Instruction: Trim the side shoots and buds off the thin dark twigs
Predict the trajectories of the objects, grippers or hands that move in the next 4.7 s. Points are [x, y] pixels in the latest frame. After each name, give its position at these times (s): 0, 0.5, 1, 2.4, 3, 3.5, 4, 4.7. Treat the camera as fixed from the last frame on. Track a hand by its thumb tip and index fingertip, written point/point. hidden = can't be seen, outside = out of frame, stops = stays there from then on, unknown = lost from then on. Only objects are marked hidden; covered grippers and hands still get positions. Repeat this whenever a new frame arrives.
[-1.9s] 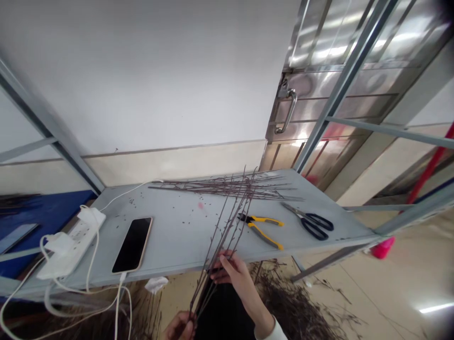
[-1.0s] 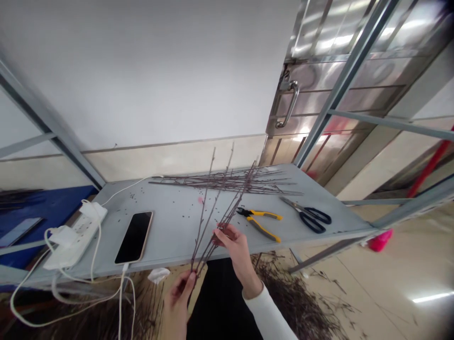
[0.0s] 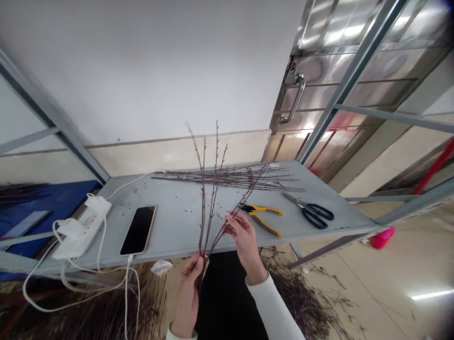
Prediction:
branching bunch of thin dark twigs: [212, 217] [215, 219] [218, 223] [222, 220] [227, 208] [234, 223] [231, 223] [218, 230]
dark blue-handled scissors: [309, 210] [309, 210] [309, 210] [309, 210] [309, 210] [309, 210] [307, 209] [279, 267]
right hand: [229, 216]/[230, 213] [221, 215]/[220, 212] [219, 219]/[220, 222] [213, 225]/[211, 231] unknown

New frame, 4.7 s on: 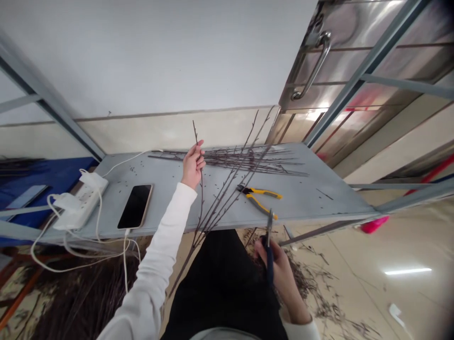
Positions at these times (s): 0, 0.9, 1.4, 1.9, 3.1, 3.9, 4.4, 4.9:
branching bunch of thin dark twigs: [211, 210] [208, 200] [217, 187] [215, 190] [213, 196] [213, 203] [208, 214] [209, 206]
dark blue-handled scissors: [269, 246] [251, 195] [227, 159] [224, 152] [273, 197] [250, 205] [226, 192] [228, 192]
left hand: [201, 147]/[203, 142] [197, 151]/[201, 153] [204, 157]/[209, 158] [203, 158]/[208, 158] [215, 160]/[207, 159] [222, 163]/[219, 168] [220, 176]/[215, 168] [222, 184]/[221, 179]
right hand: [253, 241]/[256, 247] [252, 188]/[242, 207] [224, 151]/[221, 173] [215, 144]/[224, 167] [272, 196]/[260, 212] [237, 203]/[241, 212] [216, 195]/[224, 196] [219, 196]/[224, 197]

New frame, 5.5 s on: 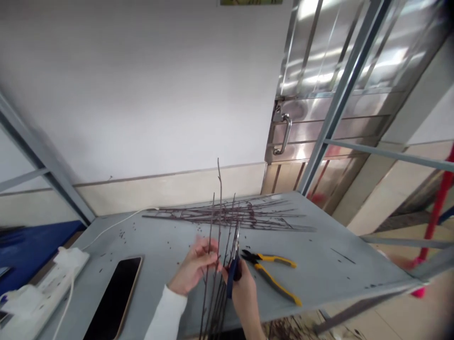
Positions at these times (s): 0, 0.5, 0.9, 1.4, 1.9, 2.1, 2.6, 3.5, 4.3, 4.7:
branching bunch of thin dark twigs: [216, 279] [221, 265] [222, 265] [221, 264] [223, 267] [223, 267] [223, 269] [223, 278] [233, 286] [229, 289]
dark blue-handled scissors: [233, 262] [245, 252] [280, 229] [270, 219] [260, 209] [260, 207] [266, 209] [268, 258] [276, 232] [274, 233]
left hand: [219, 255]/[217, 248] [221, 249]/[221, 248] [219, 248]/[221, 248] [215, 251]/[217, 252] [217, 254]/[219, 253] [217, 253]/[220, 253] [214, 254]/[217, 253] [219, 257]/[221, 253] [225, 261]/[228, 257] [222, 262]/[224, 258]
right hand: [224, 267]/[230, 267] [237, 252]/[240, 264] [284, 220]/[269, 245] unknown

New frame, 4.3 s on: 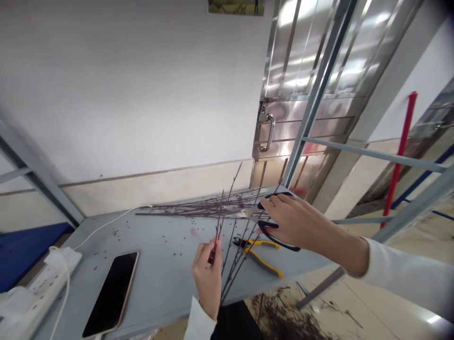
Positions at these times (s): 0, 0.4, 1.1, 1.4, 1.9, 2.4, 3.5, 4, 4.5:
branching bunch of thin dark twigs: [227, 264] [224, 266] [221, 264] [214, 264] [211, 263] [209, 260] [207, 258] [204, 270] [200, 281]
dark blue-handled scissors: [262, 216] [261, 217] [230, 200] [226, 196] [230, 194] [233, 260] [230, 270] [246, 261] [225, 255]
left hand: [220, 244]/[222, 241] [217, 245]/[219, 242] [216, 240]/[215, 236] [203, 242]/[207, 236] [207, 250]/[205, 246] [205, 244]/[196, 252] [205, 246]/[194, 259] [197, 239]/[189, 245] [198, 242]/[193, 237]
right hand: [262, 224]/[264, 208] [263, 224]/[263, 213] [213, 209]/[224, 208] [209, 204]/[220, 203] [218, 198]/[226, 204] [230, 256]/[229, 286] [224, 256]/[228, 289] [232, 263]/[239, 270] [206, 259]/[218, 259]

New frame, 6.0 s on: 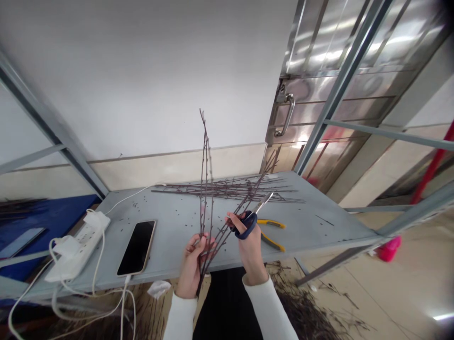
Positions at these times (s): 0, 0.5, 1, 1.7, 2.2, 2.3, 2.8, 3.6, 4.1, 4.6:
branching bunch of thin dark twigs: [214, 230] [216, 233] [215, 230] [215, 231] [221, 234] stops
dark blue-handled scissors: [250, 218] [254, 222] [252, 218] [268, 232] [259, 230] [261, 229] [265, 226] [267, 225] [275, 221] [286, 224]
left hand: [207, 238]/[203, 239] [209, 239]/[205, 239] [213, 243]/[206, 242] [214, 250]/[203, 254] [220, 254]/[208, 259] [221, 255]/[209, 260] [222, 256]/[210, 260] [219, 255]/[208, 261] [217, 256]/[206, 261] [216, 259]/[205, 262]
right hand: [233, 214]/[242, 219] [236, 216]/[245, 222] [233, 214]/[241, 218] [256, 231]/[258, 223] [253, 236]/[260, 226] [255, 235]/[262, 225] [262, 230]/[267, 221] [267, 228]/[271, 224] [270, 224]/[278, 226] [278, 225]/[292, 228]

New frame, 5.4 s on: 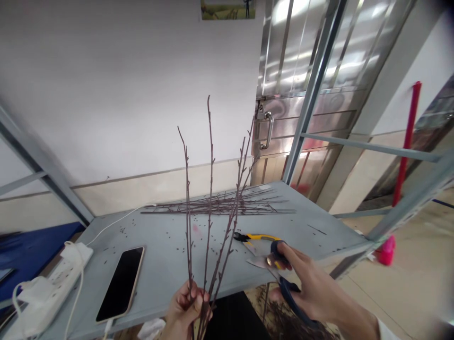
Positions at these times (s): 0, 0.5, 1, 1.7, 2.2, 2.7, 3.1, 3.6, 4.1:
branching bunch of thin dark twigs: [209, 255] [216, 254] [216, 255] [215, 255] [202, 254] [206, 254] [203, 254] [203, 247] [200, 248]
dark blue-handled scissors: [278, 274] [275, 226] [274, 222] [279, 225] [278, 235] [234, 246] [233, 246] [236, 230] [226, 230]
left hand: [206, 295]/[195, 300] [202, 288]/[202, 293] [201, 288]/[202, 294] [200, 288]/[199, 295] [199, 290]/[191, 293] [204, 287]/[198, 290] [204, 284]/[197, 285] [204, 269]/[197, 264] [204, 263]/[197, 258]
right hand: [271, 279]/[274, 261] [271, 233]/[281, 226] [271, 227]/[280, 218] [278, 225]/[287, 228] [263, 238]/[278, 246] [218, 255]/[227, 253] [212, 247]/[225, 250] [218, 230]/[227, 232] [209, 234]/[218, 235]

